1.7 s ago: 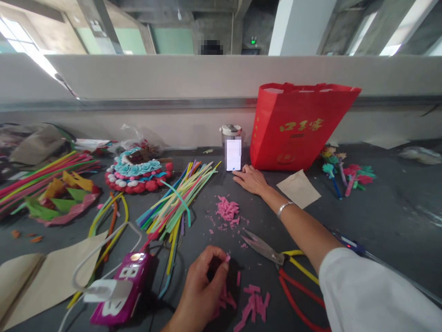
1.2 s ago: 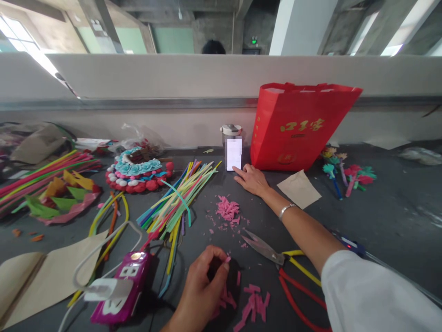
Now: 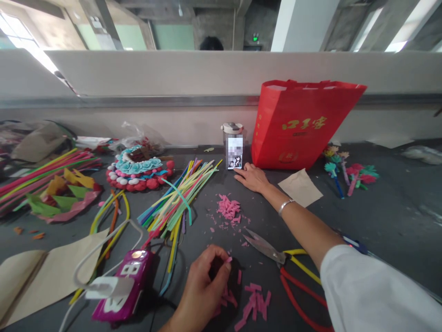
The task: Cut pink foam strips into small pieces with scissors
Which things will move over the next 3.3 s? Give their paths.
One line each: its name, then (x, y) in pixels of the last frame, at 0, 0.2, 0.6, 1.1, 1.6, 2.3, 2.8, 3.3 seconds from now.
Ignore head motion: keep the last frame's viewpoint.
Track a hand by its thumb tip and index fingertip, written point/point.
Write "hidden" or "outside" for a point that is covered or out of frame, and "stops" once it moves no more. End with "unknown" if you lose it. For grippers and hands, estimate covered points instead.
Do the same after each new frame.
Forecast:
right hand: (240, 177)/(239, 171) (240, 177)/(240, 170) (239, 178)/(238, 172) (240, 177)/(240, 170) (242, 178)/(241, 171) (244, 177)/(242, 170) (245, 171)/(243, 162) (242, 177)/(241, 169)

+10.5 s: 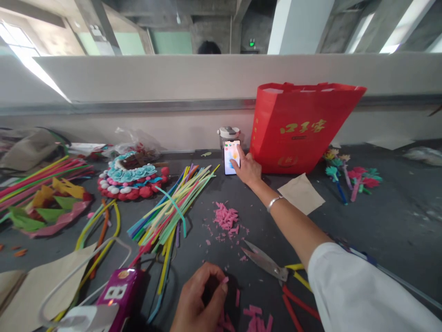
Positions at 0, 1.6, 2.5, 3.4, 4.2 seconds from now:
small pink foam strip: (225, 280) (224, 277) (239, 296) (250, 318) (221, 273)
left hand: (224, 282)/(224, 290) (225, 278)/(223, 287) (239, 293)/(237, 293) (248, 312)/(248, 325) (224, 278)/(222, 286)

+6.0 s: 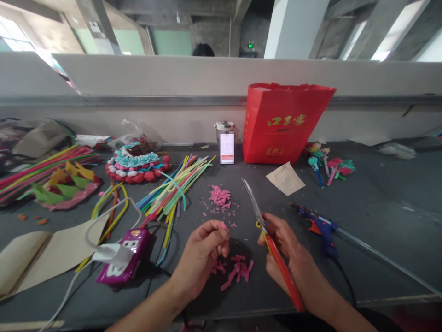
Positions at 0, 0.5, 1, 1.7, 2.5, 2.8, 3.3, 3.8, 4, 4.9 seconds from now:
scissors with red and yellow handles: (264, 232) (254, 249) (251, 254) (252, 256) (257, 247) (258, 247) (257, 248) (257, 249) (252, 256) (252, 260)
small pink foam strip: (224, 227) (233, 238) (230, 242) (231, 241) (240, 249) (240, 250) (241, 252) (239, 245) (229, 241) (232, 240)
left hand: (230, 231)/(225, 231) (236, 239)/(233, 239) (235, 240)/(230, 237) (237, 241)/(234, 241) (234, 252)/(238, 256) (235, 258)/(240, 266) (245, 253)/(240, 260) (243, 251)/(238, 255) (231, 238)/(228, 239) (238, 241)/(233, 243)
right hand: (270, 256)/(262, 219) (252, 263)/(252, 236) (241, 275)/(245, 237) (244, 272)/(248, 240) (241, 254)/(246, 230) (241, 252)/(244, 232) (249, 252)/(245, 233) (246, 253)/(247, 231) (242, 263)/(244, 237) (244, 272)/(245, 247)

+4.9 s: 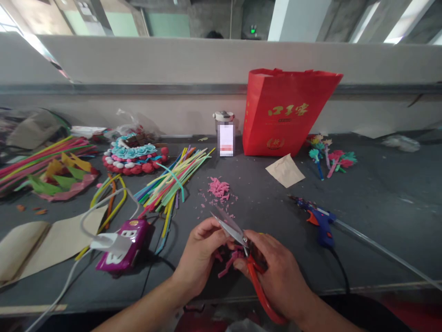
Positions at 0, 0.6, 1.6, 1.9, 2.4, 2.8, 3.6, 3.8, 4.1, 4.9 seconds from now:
scissors with red and yellow handles: (248, 249) (254, 248) (252, 254) (254, 252) (252, 253) (250, 253) (257, 240) (257, 236) (255, 239) (259, 237)
small pink foam strip: (228, 230) (226, 225) (228, 230) (227, 229) (227, 230) (226, 230) (224, 224) (232, 231) (236, 247) (239, 253)
left hand: (234, 231)/(229, 233) (232, 230)/(228, 232) (232, 230)/(228, 234) (232, 231)/(228, 233) (233, 232)/(228, 234) (232, 231)/(228, 234) (227, 224)/(222, 224) (232, 238)/(229, 242) (236, 257)/(234, 264) (243, 246)/(238, 253)
right hand: (240, 260)/(242, 237) (245, 254)/(247, 235) (244, 262)/(244, 244) (247, 260)/(247, 238) (245, 263)/(244, 243) (242, 262)/(243, 240) (245, 242)/(249, 226) (242, 240)/(245, 222) (239, 247)/(240, 227) (245, 244)/(242, 227)

